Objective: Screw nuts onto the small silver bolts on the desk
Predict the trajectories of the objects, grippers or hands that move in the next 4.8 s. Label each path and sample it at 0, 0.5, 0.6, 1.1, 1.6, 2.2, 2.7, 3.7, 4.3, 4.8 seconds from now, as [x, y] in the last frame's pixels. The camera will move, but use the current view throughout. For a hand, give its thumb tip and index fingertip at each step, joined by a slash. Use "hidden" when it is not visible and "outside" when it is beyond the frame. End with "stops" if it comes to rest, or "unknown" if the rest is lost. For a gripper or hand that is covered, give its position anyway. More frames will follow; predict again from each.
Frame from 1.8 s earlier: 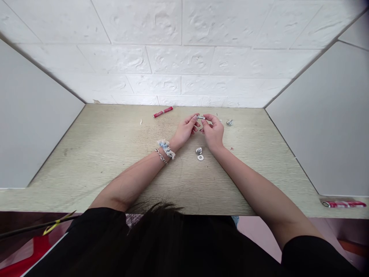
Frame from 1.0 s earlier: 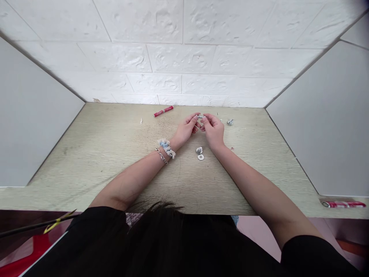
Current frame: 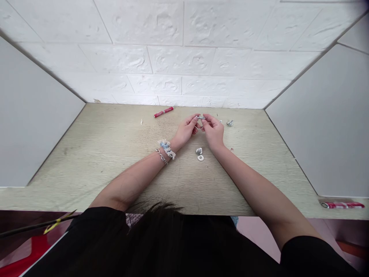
left hand: [197, 117]/[202, 116] [197, 118]/[203, 117] [197, 117]/[203, 117] [197, 118]/[203, 118] [198, 117]/[202, 117] [197, 118]/[202, 116] [198, 118]/[203, 116] [198, 118]/[203, 117] [198, 120]/[202, 115] [197, 117]/[200, 125]

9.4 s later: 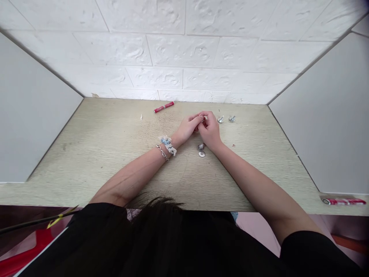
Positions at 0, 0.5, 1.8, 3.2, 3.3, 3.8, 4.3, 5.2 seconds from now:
small silver bolt with nut: [205, 118] hidden [204, 119] [203, 119] [203, 119] [200, 117] [197, 116] [200, 120]
left hand: [203, 117]/[203, 124] [201, 115]/[199, 124] [201, 115]/[199, 124] [201, 115]/[199, 124] [201, 115]/[200, 124] [197, 113]/[197, 120] [194, 110]/[197, 116] [198, 111]/[201, 121]
right hand: [198, 120]/[198, 117] [198, 118]/[196, 116] [197, 119]/[196, 113] [198, 119]/[195, 114] [198, 119]/[196, 116] [197, 119]/[198, 116] [200, 113]/[201, 121] [204, 111]/[200, 127]

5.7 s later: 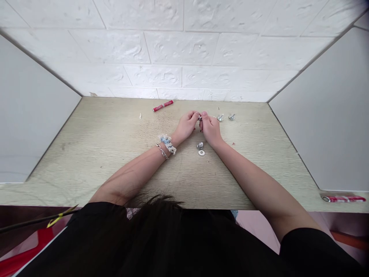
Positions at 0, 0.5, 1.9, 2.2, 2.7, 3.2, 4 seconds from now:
left hand: [198, 113]/[200, 120] [194, 112]/[197, 117] [195, 111]/[196, 116] [193, 112]/[195, 115] [192, 113]/[194, 114] [190, 113]/[193, 114] [196, 112]/[197, 113]
right hand: [203, 108]/[202, 128] [196, 118]/[197, 115] [203, 110]/[201, 129] [197, 114]/[200, 120] [196, 119]/[194, 115] [196, 117]/[198, 120] [200, 114]/[198, 112]

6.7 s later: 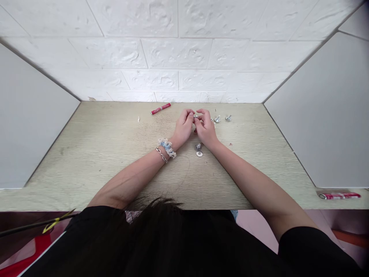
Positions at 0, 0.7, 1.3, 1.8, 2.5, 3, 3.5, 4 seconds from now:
right hand: [194, 117]/[196, 113] [193, 119]/[193, 118] [194, 116]/[195, 126] stops

